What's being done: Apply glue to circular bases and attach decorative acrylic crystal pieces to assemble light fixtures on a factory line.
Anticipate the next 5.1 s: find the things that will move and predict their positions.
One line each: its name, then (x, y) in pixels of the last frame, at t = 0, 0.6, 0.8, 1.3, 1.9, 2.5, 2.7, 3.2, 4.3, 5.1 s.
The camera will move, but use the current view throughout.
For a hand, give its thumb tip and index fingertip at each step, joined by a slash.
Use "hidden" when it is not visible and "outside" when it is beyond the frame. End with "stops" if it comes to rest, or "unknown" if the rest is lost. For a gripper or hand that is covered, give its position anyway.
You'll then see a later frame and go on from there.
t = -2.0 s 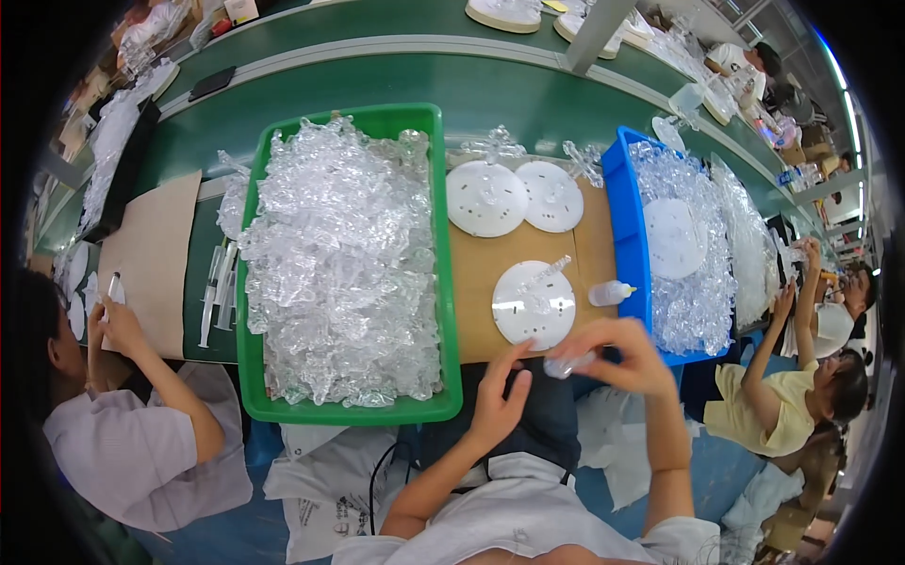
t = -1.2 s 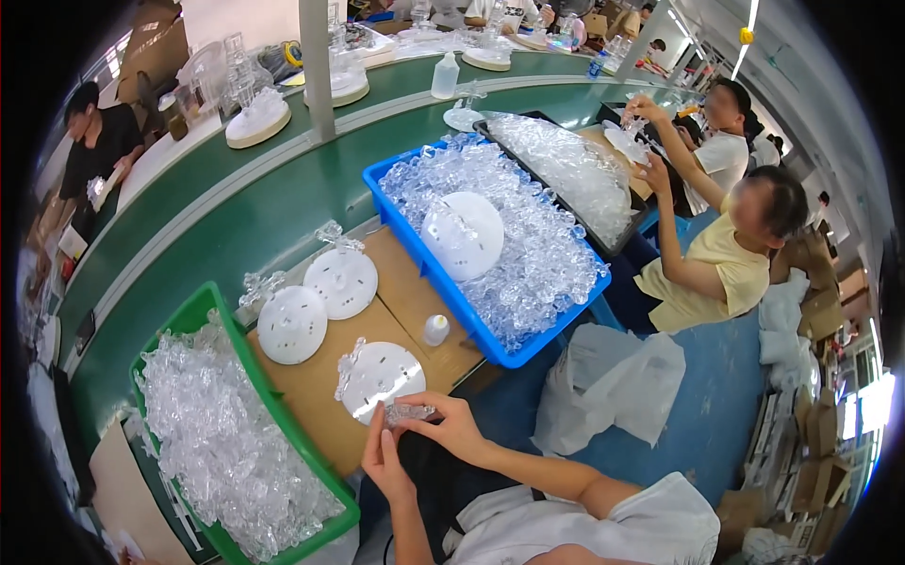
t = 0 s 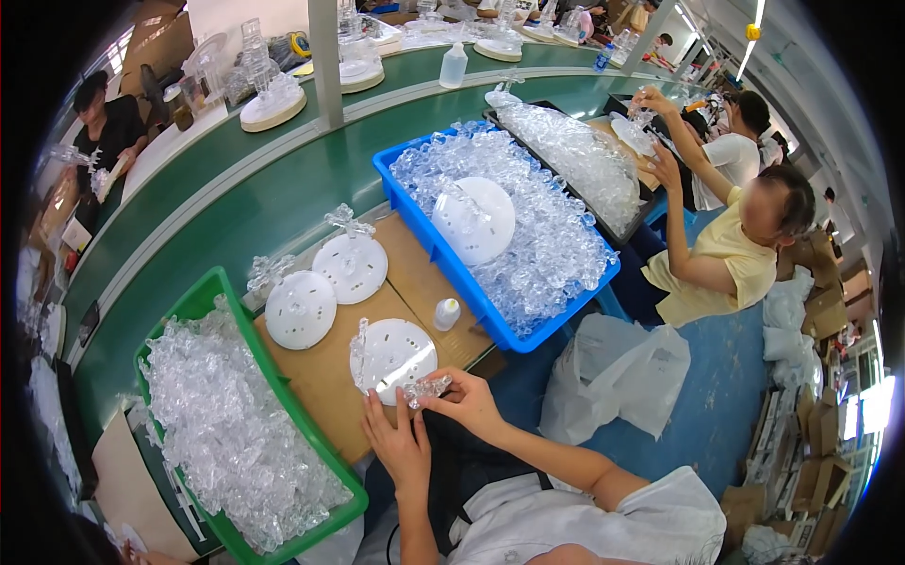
clear acrylic figurine: (426, 388) (431, 366) (410, 368) (395, 370) (398, 372) (411, 357) (411, 360) (398, 371) (371, 379) (371, 379)
left hand: (416, 415)/(398, 390) (424, 411)/(408, 386) (424, 411)/(406, 387) (428, 413)/(411, 388) (426, 413)/(413, 388) (428, 408)/(414, 383) (429, 408)/(414, 383) (428, 409)/(413, 384) (404, 412)/(383, 392) (410, 418)/(392, 397)
right hand: (423, 401)/(424, 379) (431, 372)/(434, 356) (412, 379)/(416, 359) (399, 381)/(405, 361) (398, 381)/(403, 363) (414, 356)/(418, 342) (414, 361)/(417, 350) (399, 377)/(408, 357) (513, 263)/(507, 248) (421, 365)/(405, 357)

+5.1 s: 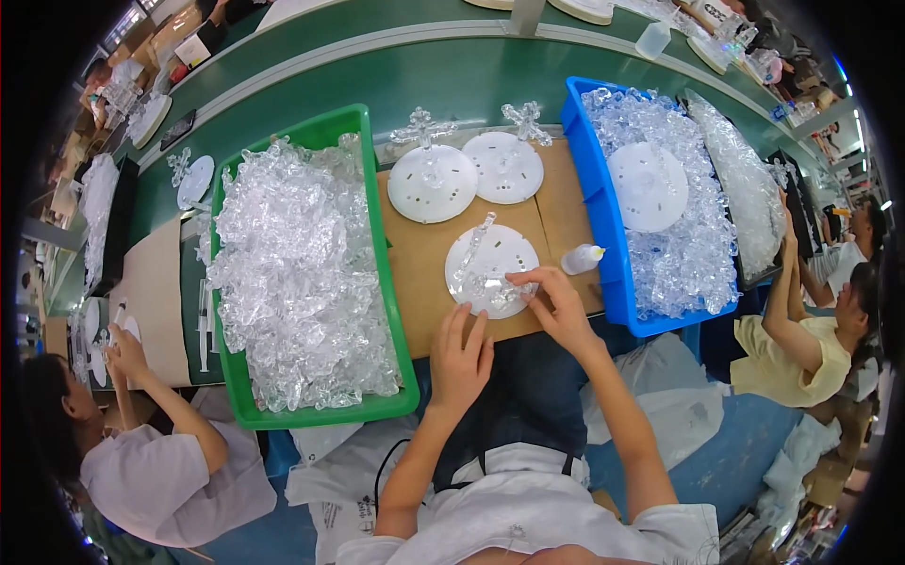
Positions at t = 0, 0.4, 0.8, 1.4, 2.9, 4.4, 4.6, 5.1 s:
small glue bottle with yellow nozzle: (581, 258) (581, 258) (585, 253) (543, 344) (535, 341) (537, 349) (533, 350) (513, 345)
left hand: (488, 339)/(483, 310) (496, 332)/(500, 302) (494, 322)/(497, 300) (490, 314)/(487, 301) (485, 312)/(488, 299) (496, 324)/(501, 295) (490, 325)/(495, 299) (462, 317)/(456, 286)
right hand: (528, 294)/(520, 278) (550, 306)/(555, 287) (563, 264)/(595, 249) (526, 355)/(542, 334) (520, 350)/(534, 329) (524, 360)/(540, 336) (521, 360)/(536, 335) (502, 353)/(518, 330)

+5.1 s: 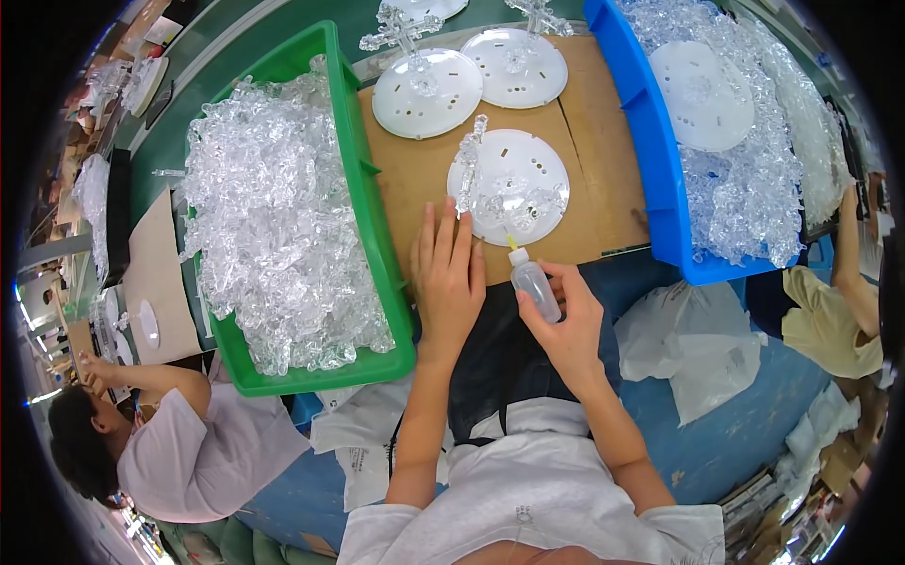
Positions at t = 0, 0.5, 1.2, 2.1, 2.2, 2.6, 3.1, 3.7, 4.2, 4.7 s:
white round base with clear cross: (508, 186) (509, 187) (509, 186) (515, 191) (526, 191) stops
small clear crystal piece: (543, 201) (543, 201) (543, 201) (552, 184) (561, 177) stops
small glue bottle with yellow nozzle: (534, 287) (544, 287) (547, 285) (570, 298) (574, 297) (577, 296) (580, 297) (606, 215) (622, 196) (628, 199)
left hand: (476, 249)/(465, 213) (484, 247)/(473, 221) (498, 225)/(478, 198) (511, 256)/(495, 236) (517, 258)/(505, 242) (527, 245)/(528, 210) (550, 220)/(552, 196) (476, 261)/(485, 231) (471, 264)/(480, 237) (460, 245)/(464, 223)
right hand: (523, 293)/(543, 265) (533, 292)/(551, 263) (532, 295)/(547, 264) (556, 307)/(571, 274) (560, 308)/(575, 275) (563, 302)/(579, 274) (563, 302)/(578, 275) (591, 232)/(619, 205) (602, 211)/(637, 191) (529, 249)/(552, 211)

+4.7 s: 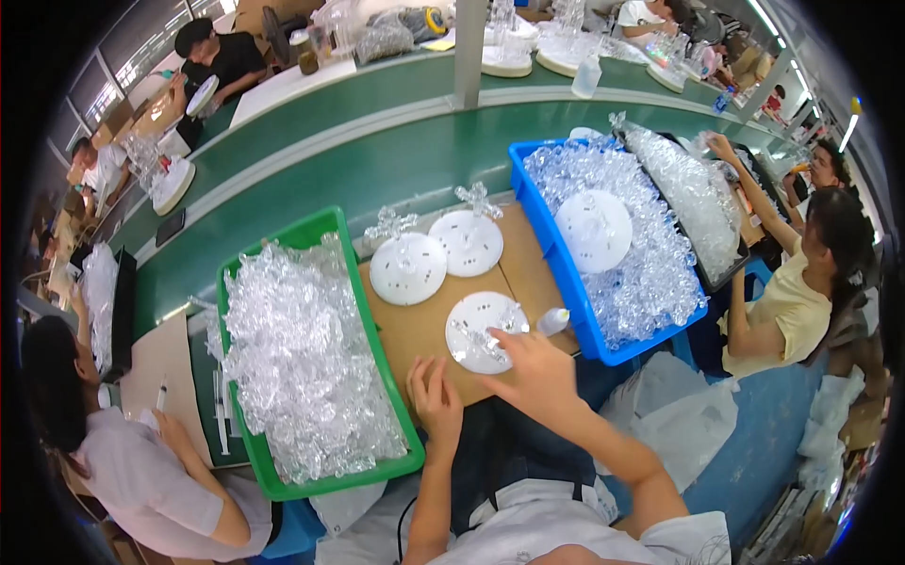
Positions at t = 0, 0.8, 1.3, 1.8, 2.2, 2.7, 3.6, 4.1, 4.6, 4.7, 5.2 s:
white round base with clear cross: (486, 331) (467, 119) (541, 112) stops
white round base with clear cross: (587, 136) (587, 136) (637, 126) (677, 120) (613, 176) (454, 324) (438, 357) (422, 371) (415, 361) stops
white round base with clear cross: (594, 230) (594, 230) (594, 230) (594, 230) (594, 230) (594, 230) (579, 204) stops
clear acrylic figurine: hidden hidden hidden hidden hidden hidden hidden hidden (335, 294) (354, 285) (486, 361)
left hand: (440, 379)/(441, 362) (433, 397)/(433, 378) (410, 410)/(410, 392) (413, 413)/(410, 394) (450, 375)/(443, 357) (451, 339)/(438, 318) (470, 387)/(422, 367) (479, 389)/(436, 367) (481, 390)/(460, 370) (483, 389)/(462, 368) (482, 383)/(472, 358)
right hand: (490, 371)/(502, 342) (464, 141)/(470, 132) (624, 120)/(619, 118) (683, 134)/(683, 127) (641, 208)/(620, 188) (524, 298)/(488, 307) (600, 200)/(606, 170) (590, 236)/(585, 198) (345, 302)/(337, 285) (372, 295)/(357, 277) (497, 370)/(482, 349)

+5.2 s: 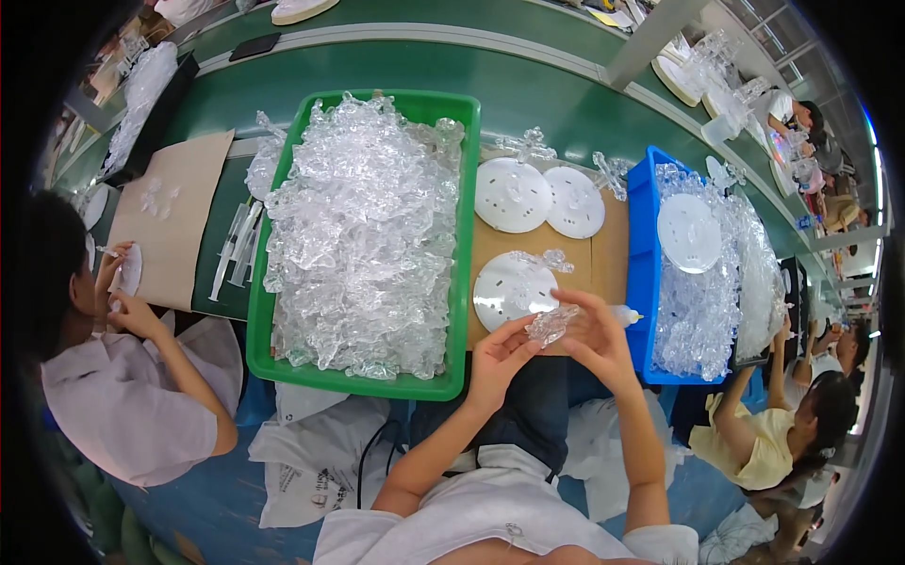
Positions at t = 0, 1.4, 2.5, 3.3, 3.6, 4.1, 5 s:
white round base with clear cross: (515, 292) (515, 292) (515, 292) (515, 292) (535, 294) (550, 293) (550, 293)
clear acrylic figurine: (553, 323) (542, 290) (538, 290) (540, 296) (573, 306) (558, 306) (547, 302)
left hand: (537, 342)/(535, 313) (531, 360)/(533, 332) (531, 356)/(537, 332) (541, 355)/(546, 329) (547, 364)/(559, 333) (543, 363)/(556, 332) (544, 358)/(550, 328)
right hand: (563, 338)/(559, 311) (536, 299)/(550, 285) (531, 297)/(541, 280) (534, 305)/(546, 283) (573, 314)/(582, 295) (551, 312)/(565, 297) (542, 310)/(555, 296)

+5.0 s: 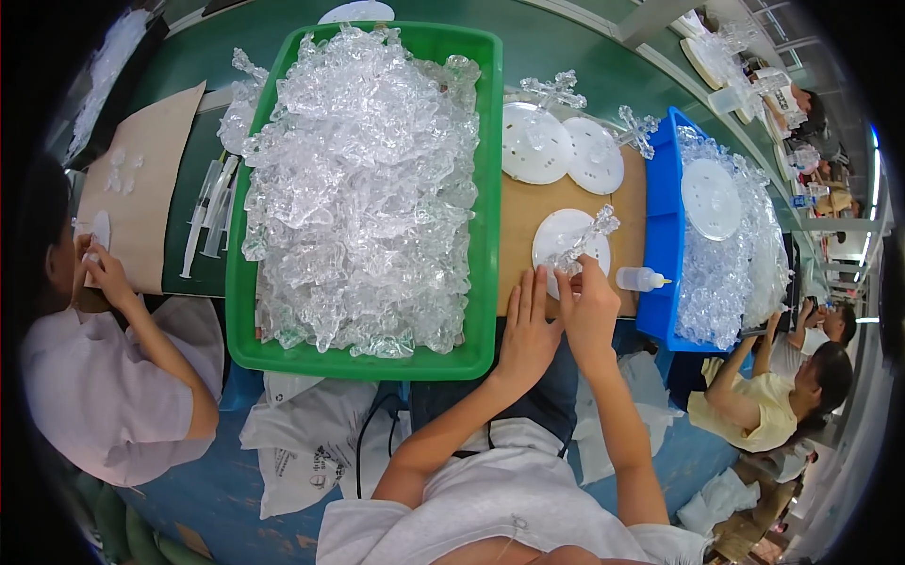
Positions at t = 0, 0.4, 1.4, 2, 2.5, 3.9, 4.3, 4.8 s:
white round base with clear cross: (356, 13) (356, 13) (356, 13) (356, 13) (518, 34) (465, 78) stops
left hand: (559, 322)/(566, 291) (557, 320)/(560, 293) (558, 320)/(584, 291) (563, 312)/(575, 284) (546, 324)/(572, 299) (540, 318)/(564, 292) (530, 316)/(555, 289) (528, 317)/(557, 290)
right hand: (562, 271)/(576, 257) (559, 270)/(575, 254) (578, 269)/(593, 255) (565, 270)/(580, 253) (548, 16)/(568, 8) (691, 294)/(697, 278) (686, 296)/(690, 275) (691, 311)/(708, 294)

